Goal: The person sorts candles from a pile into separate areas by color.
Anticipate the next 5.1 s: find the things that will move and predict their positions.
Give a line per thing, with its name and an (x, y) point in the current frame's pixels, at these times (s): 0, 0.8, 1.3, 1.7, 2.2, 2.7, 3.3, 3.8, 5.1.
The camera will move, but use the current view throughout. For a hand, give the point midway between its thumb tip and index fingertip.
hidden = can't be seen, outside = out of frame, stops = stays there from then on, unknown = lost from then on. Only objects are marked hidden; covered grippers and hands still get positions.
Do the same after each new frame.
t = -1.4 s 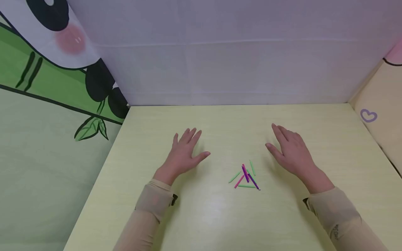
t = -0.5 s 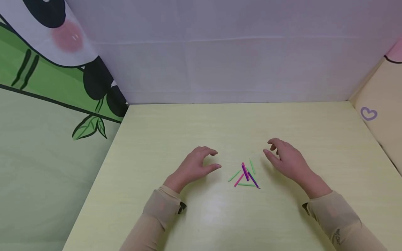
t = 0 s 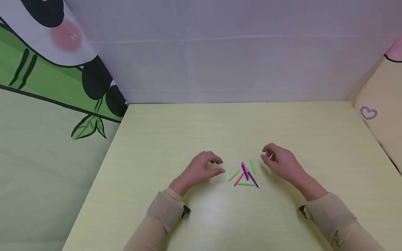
left hand: (217, 167) (222, 174) (224, 175) stops
right hand: (256, 154) (253, 162) (250, 167) (249, 170) (249, 171) (248, 171) (250, 171) (250, 171) (251, 164)

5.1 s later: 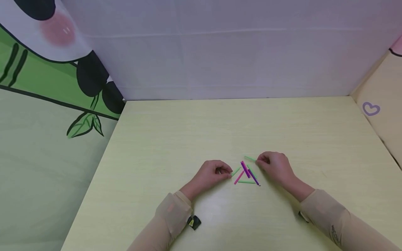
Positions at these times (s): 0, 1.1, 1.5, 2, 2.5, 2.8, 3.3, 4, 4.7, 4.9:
green candle: (251, 159) (249, 152) (248, 149) (247, 146) (245, 144) (245, 142) (245, 140) (244, 140) (243, 143) (243, 143)
right hand: (251, 162) (250, 153) (249, 151) (248, 148) (246, 145) stops

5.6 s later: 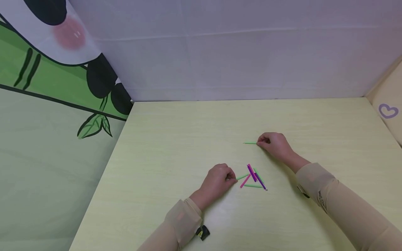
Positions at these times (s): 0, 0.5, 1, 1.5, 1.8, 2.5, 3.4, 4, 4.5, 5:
green candle: (242, 177) (243, 178) (242, 176) (243, 173) (242, 170) (245, 160) (247, 150) (248, 145) stops
left hand: (230, 180) (229, 179) (229, 177) (230, 174) (229, 171) (232, 161) (234, 151) (235, 146) (236, 144) (239, 143)
right hand: (252, 144) (252, 144) (253, 143) (255, 145) (256, 147) (257, 157) (258, 174) (258, 178) stops

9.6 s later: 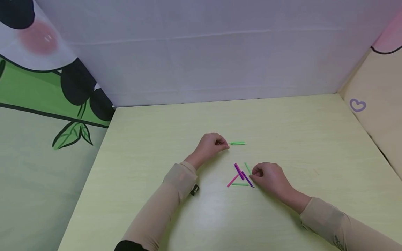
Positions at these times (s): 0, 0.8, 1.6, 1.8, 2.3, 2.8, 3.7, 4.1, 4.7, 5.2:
green candle: (248, 169) (246, 171) (247, 169) (247, 166) (245, 160) (246, 154) (242, 148) (240, 146) stops
left hand: (222, 147) (221, 149) (222, 152) (222, 154) (225, 161) (229, 170) (231, 182) stops
right hand: (245, 177) (247, 176) (248, 173) (248, 170) (247, 163) (247, 156) (243, 149) (242, 147) stops

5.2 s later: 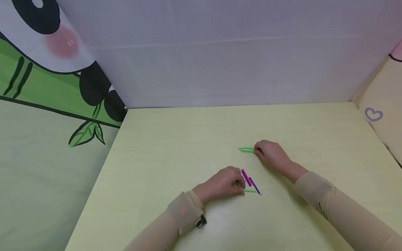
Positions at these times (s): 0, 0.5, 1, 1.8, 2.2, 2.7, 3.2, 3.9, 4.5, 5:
green candle: (249, 191) (249, 191) (249, 191) (249, 191) (251, 193) (251, 192) (250, 193) (250, 192) (249, 185) (245, 183)
left hand: (238, 191) (237, 191) (236, 190) (236, 190) (237, 191) (237, 191) (235, 191) (235, 190) (234, 185) (231, 181)

